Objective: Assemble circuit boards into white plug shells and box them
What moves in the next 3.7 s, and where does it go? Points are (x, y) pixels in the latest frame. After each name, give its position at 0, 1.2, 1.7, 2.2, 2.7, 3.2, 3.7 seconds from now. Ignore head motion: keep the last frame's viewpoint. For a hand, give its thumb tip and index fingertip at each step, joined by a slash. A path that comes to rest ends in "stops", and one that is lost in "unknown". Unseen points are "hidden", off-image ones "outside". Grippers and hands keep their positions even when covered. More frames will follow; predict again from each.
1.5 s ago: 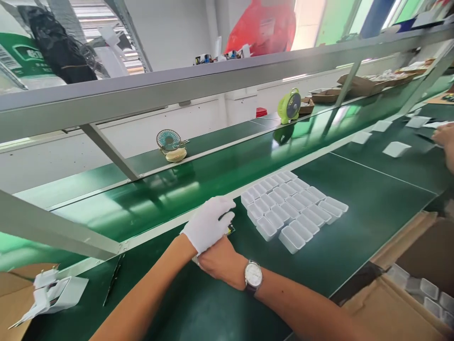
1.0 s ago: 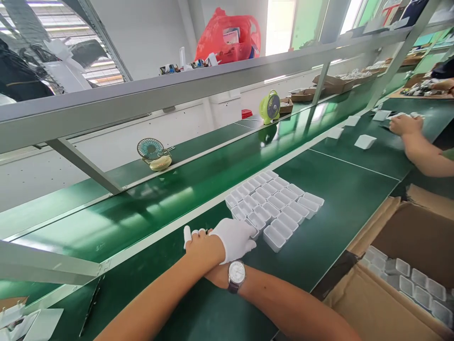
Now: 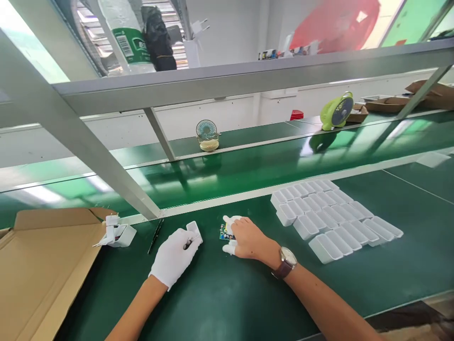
white plug shell: (194, 233) (192, 242) (192, 248) (193, 248) (196, 254) stops
circuit board with plug cap: (226, 232) (217, 234) (216, 239) (208, 238) (201, 251) stops
left hand: (198, 239)/(194, 246) (197, 250)/(192, 222) (206, 260)/(197, 237) (201, 254)/(199, 243) (203, 258)/(202, 249) stops
right hand: (225, 247)/(227, 229) (224, 239)/(222, 214) (224, 246)/(218, 225) (219, 247)/(211, 228) (214, 258)/(204, 239) stops

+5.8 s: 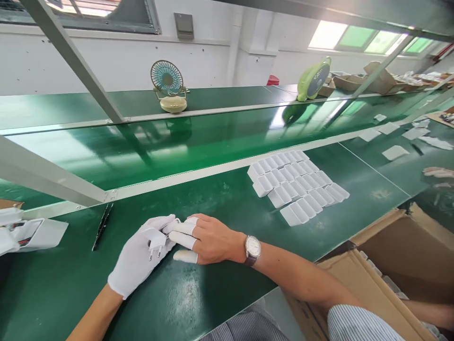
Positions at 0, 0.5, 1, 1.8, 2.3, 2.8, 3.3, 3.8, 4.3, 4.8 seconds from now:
white plug shell: (170, 230) (166, 236) (167, 237) (172, 241) (171, 236) (171, 236) (171, 239) (168, 240) (165, 245) (170, 243)
circuit board with plug cap: (165, 238) (155, 237) (159, 235) (163, 236) (163, 234) (164, 224) hidden hidden hidden hidden
left hand: (173, 237)/(173, 227) (159, 238)/(145, 209) (163, 235)/(154, 211) (154, 248)/(155, 213) (147, 234)/(144, 212) (178, 247)/(167, 216) (178, 248)/(174, 225) (166, 244)/(171, 228) (148, 245)/(165, 233) (153, 243)/(167, 227)
right hand: (177, 263)/(168, 240) (181, 248)/(167, 236) (184, 247)/(166, 242) (175, 249)/(156, 243) (177, 242)/(157, 240) (177, 224)/(171, 229) (175, 227)/(167, 239) (175, 228)/(168, 242) stops

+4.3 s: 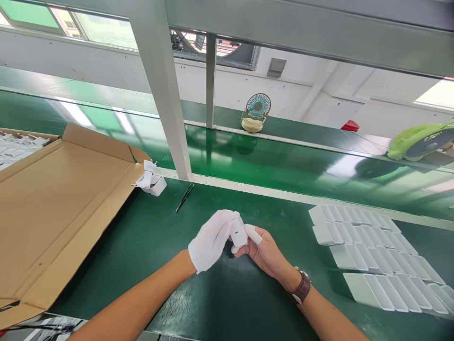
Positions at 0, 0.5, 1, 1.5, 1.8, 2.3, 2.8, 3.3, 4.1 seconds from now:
white plug shell: (238, 234) (239, 235) (239, 235) (235, 238) (235, 238) (236, 238) (240, 233) (239, 232) (163, 197)
circuit board with plug cap: hidden hidden hidden hidden hidden hidden (242, 217) (236, 227) (155, 193)
left hand: (233, 226)/(245, 224) (230, 227)/(244, 221) (234, 234)/(244, 224) (231, 222)/(239, 222) (231, 225)/(239, 223) (232, 229)/(242, 223) (234, 230)/(239, 223) (241, 240)/(237, 241) (176, 203)/(172, 200)
right hand: (246, 225)/(236, 236) (246, 224)/(236, 234) (246, 225)/(237, 232) (244, 228)/(234, 241) (244, 228)/(234, 241) (245, 227)/(235, 240) (246, 229)/(241, 225) (240, 243)/(231, 234) (243, 247)/(239, 229)

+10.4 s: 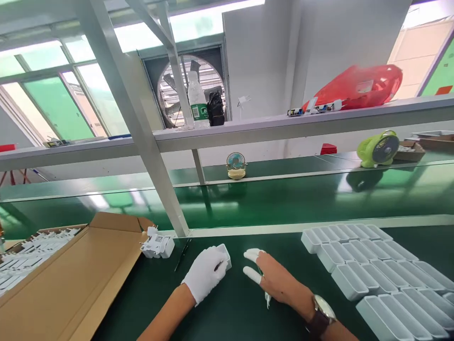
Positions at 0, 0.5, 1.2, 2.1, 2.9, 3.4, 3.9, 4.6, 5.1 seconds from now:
white plug shell: (224, 256) (225, 258) (227, 263) (233, 278) (233, 279) stops
circuit board with plug cap: (267, 296) (267, 296) (262, 274) (245, 274) stops
left hand: (224, 262)/(223, 270) (225, 265)/(227, 260) (229, 273)/(225, 251) (231, 286)/(232, 255) (232, 285)/(236, 258) stops
right hand: (250, 267)/(248, 254) (258, 289)/(253, 254) (269, 277)/(262, 271) (250, 280)/(239, 255) stops

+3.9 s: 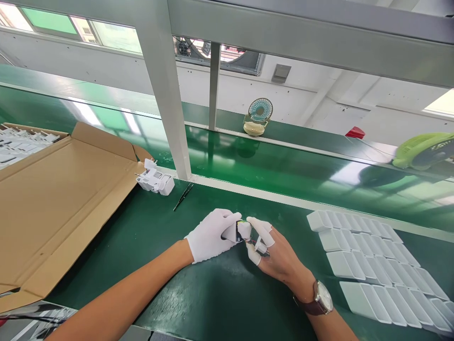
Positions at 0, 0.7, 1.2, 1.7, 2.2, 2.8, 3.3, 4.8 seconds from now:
circuit board with plug cap: (243, 230) (246, 230) (244, 231) (244, 231) (243, 231) (241, 229) (237, 230) (228, 228)
left hand: (231, 241)/(242, 217) (233, 239)/(242, 218) (233, 240)/(242, 219) (233, 239)/(243, 221) (232, 240)/(242, 220) (236, 235)/(239, 225) (232, 229)/(234, 221) (225, 226)/(229, 206)
right hand: (254, 243)/(249, 220) (256, 242)/(251, 219) (255, 243)/(249, 220) (254, 244)/(249, 221) (251, 244)/(248, 220) (253, 243)/(250, 219) (242, 242)/(235, 226) (240, 244)/(233, 231)

